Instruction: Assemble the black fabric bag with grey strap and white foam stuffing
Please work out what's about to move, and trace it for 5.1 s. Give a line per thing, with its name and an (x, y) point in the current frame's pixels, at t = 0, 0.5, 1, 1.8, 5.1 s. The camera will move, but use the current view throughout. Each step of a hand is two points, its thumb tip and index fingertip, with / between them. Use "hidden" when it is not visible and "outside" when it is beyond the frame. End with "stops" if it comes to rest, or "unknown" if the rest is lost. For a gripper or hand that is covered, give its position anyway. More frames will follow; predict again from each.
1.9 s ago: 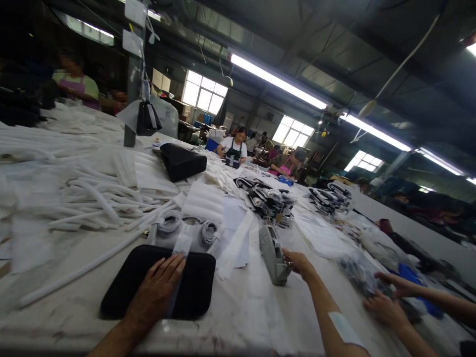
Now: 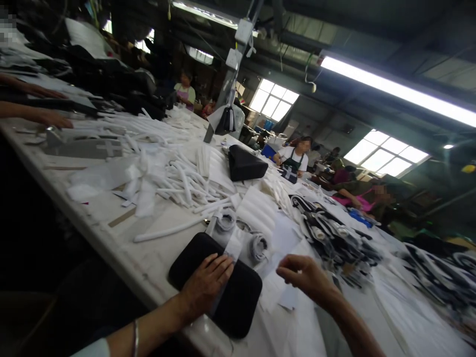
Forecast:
left hand: (224, 277)/(237, 268) (226, 280)/(236, 267) (223, 278)/(236, 267) (225, 281)/(237, 269) (199, 251)/(208, 240)
right hand: (280, 273)/(282, 278) (238, 251)/(237, 250) (233, 251)/(235, 243) (238, 241)/(233, 245) (255, 302)/(250, 288)

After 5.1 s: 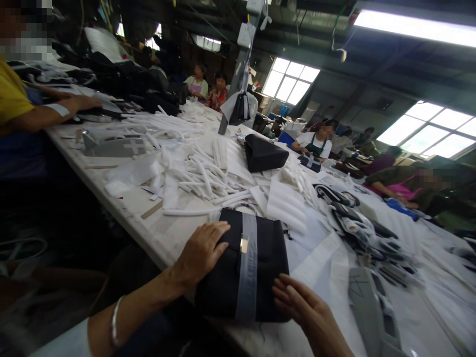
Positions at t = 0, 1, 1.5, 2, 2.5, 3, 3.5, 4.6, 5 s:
black fabric bag with grey strap: (244, 266) (246, 268) (241, 284) (240, 280) (242, 276) (241, 284) (245, 267) stops
translucent white wrapping sheet: hidden hidden hidden hidden hidden hidden hidden (305, 269) (297, 262)
left hand: (224, 242)/(231, 231) (226, 249)/(233, 232) (220, 268)/(230, 248) (220, 263)/(231, 250) (224, 266)/(234, 254) (230, 273)/(243, 269) (230, 274)/(243, 273) (257, 257)/(271, 248) (257, 256)/(273, 248)
right hand: (286, 296)/(278, 281) (273, 245)/(277, 251) (279, 273)/(284, 289) (276, 278)/(279, 287) (261, 263)/(268, 241) (257, 255)/(255, 236) (249, 262)/(247, 243) (305, 255)/(299, 255) (305, 242)/(296, 237)

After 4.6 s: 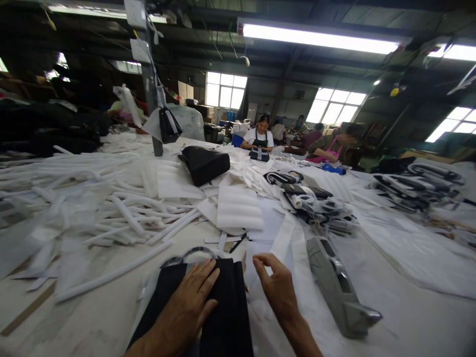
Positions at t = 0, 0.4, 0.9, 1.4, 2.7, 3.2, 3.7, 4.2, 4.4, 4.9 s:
translucent white wrapping sheet: (260, 278) (260, 268) (261, 266) hidden (267, 267) (263, 263) (263, 259) (264, 260) (263, 261) (263, 256)
right hand: (257, 261)/(252, 263) (262, 241)/(254, 239) (259, 240)/(256, 239) unknown

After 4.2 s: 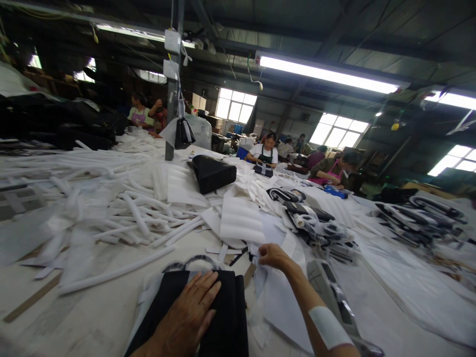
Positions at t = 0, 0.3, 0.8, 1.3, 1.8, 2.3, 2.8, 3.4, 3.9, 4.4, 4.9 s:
black fabric bag with grey strap: (195, 315) (195, 315) (195, 315) (195, 315) (195, 315) (195, 315) (195, 315) (195, 315) outside outside (188, 349)
translucent white wrapping sheet: (263, 278) (263, 279) (263, 272) (236, 313) outside outside outside outside outside outside outside
left hand: (202, 304)/(222, 286) (203, 303)/(223, 285) (202, 304)/(223, 286) (213, 307)/(223, 285) (160, 355)/(188, 294) outside outside outside outside outside outside/(183, 349)

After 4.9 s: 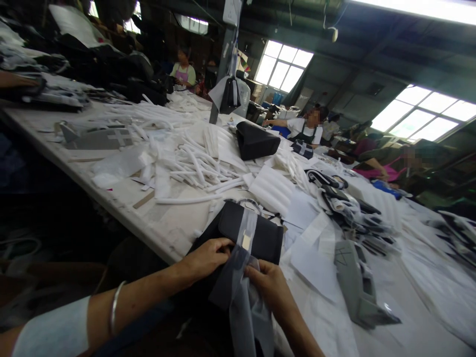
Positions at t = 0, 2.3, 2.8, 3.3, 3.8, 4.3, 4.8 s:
translucent white wrapping sheet: (247, 307) (239, 261) (244, 260) (241, 256) (250, 251) (245, 247) (248, 252)
left hand: (230, 260)/(238, 254) (228, 214)/(230, 211) (232, 215)/(230, 207) (225, 212)/(227, 200) (225, 205)/(226, 209) (218, 201)/(220, 205) (226, 206)/(227, 204)
right hand: (244, 267)/(246, 276) (254, 226)/(251, 225) (259, 226)/(260, 225) unknown

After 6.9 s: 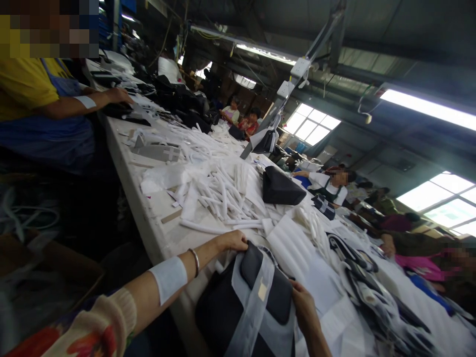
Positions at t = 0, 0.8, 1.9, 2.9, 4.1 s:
black fabric bag with grey strap: (250, 305) (250, 315) (246, 319) (251, 315) (256, 328)

